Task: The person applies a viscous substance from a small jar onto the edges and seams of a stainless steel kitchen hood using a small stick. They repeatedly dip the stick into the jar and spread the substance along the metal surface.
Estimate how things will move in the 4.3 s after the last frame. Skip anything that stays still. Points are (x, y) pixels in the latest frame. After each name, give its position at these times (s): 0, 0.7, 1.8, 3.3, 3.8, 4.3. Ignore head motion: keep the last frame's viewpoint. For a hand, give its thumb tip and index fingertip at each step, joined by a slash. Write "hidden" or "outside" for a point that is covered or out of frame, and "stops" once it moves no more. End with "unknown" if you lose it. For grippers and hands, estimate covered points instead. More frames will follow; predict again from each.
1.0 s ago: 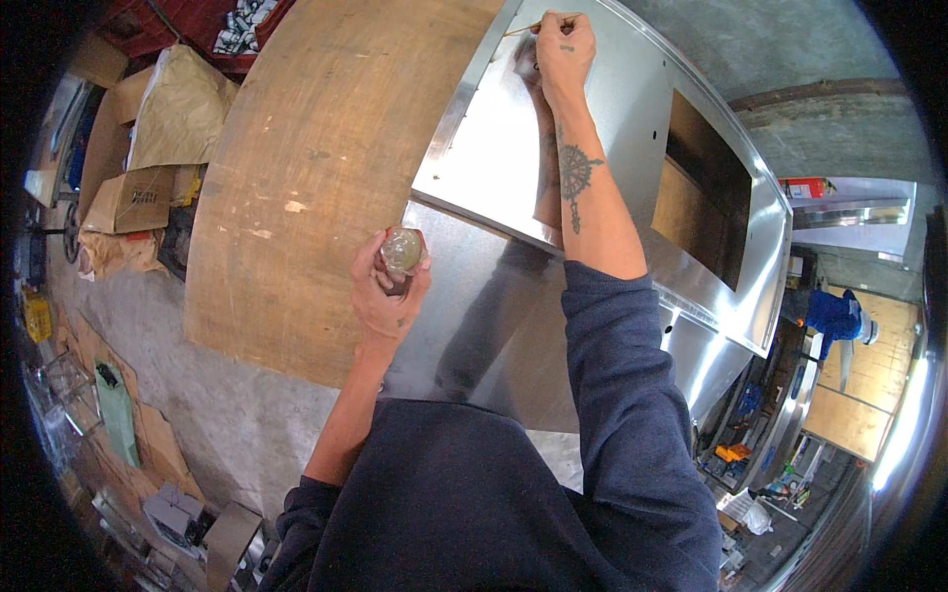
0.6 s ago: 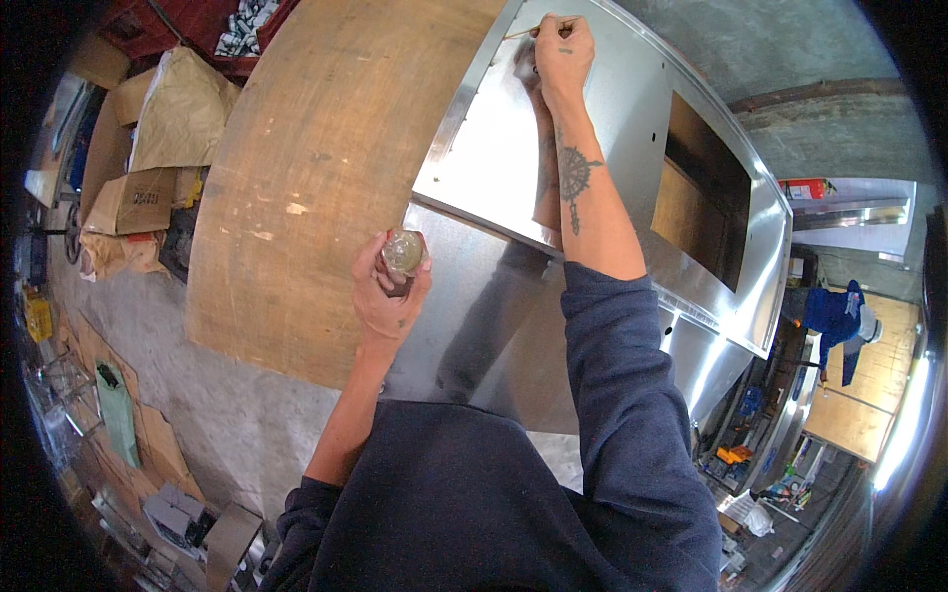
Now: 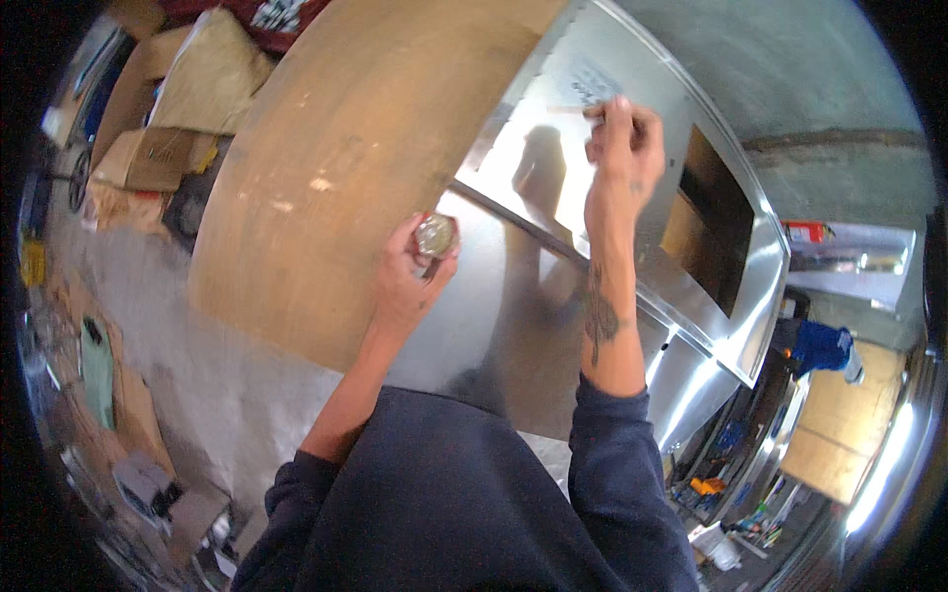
thin wooden stick: (575, 110) hidden (587, 38) (585, 40) (599, 47) (463, 237)
right hand: (614, 104)/(603, 112) (460, 234)/(465, 228) (613, 33)/(609, 42) (607, 32)/(604, 42) (632, 46)/(622, 55) (470, 246)/(475, 236)

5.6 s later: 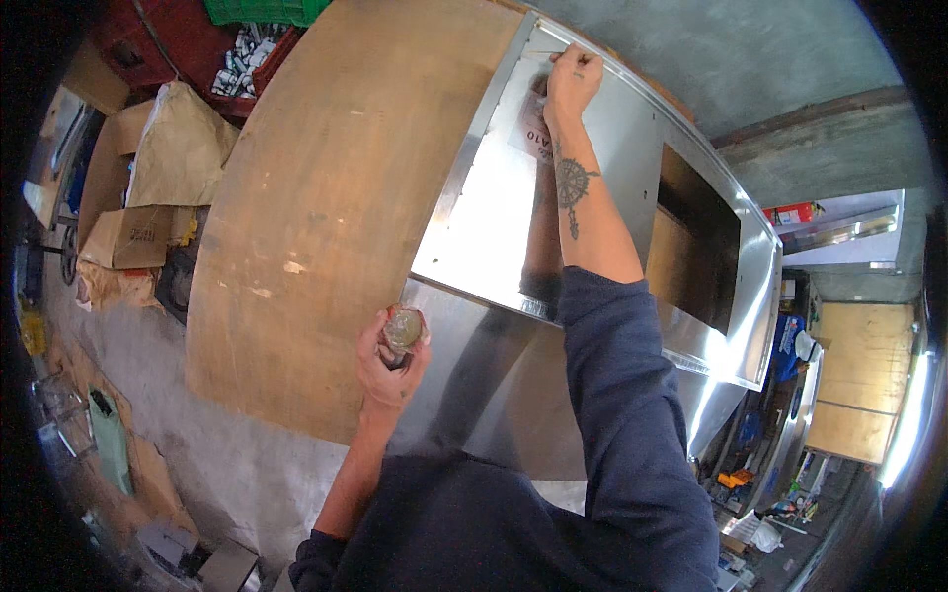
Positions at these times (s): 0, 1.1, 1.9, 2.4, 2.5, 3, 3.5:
small red jar of paste: (401, 329) (397, 330) (408, 324) (418, 313) (417, 313) (419, 312) (402, 321)
thin wooden stick: (547, 53) (536, 55) (562, 59) (447, 314) (432, 325) (441, 312) (560, 46)
left hand: (421, 340)/(378, 314) (420, 342)/(374, 317) (428, 337)/(386, 307) (437, 328)/(391, 300) (436, 328)/(390, 300) (436, 327)/(392, 298) (422, 332)/(379, 305)
right hand: (574, 42)/(567, 55) (560, 40)/(559, 55) (591, 54)/(584, 61) (479, 308)/(483, 306) (449, 325)/(453, 321) (455, 308)/(462, 309) (594, 36)/(586, 50)

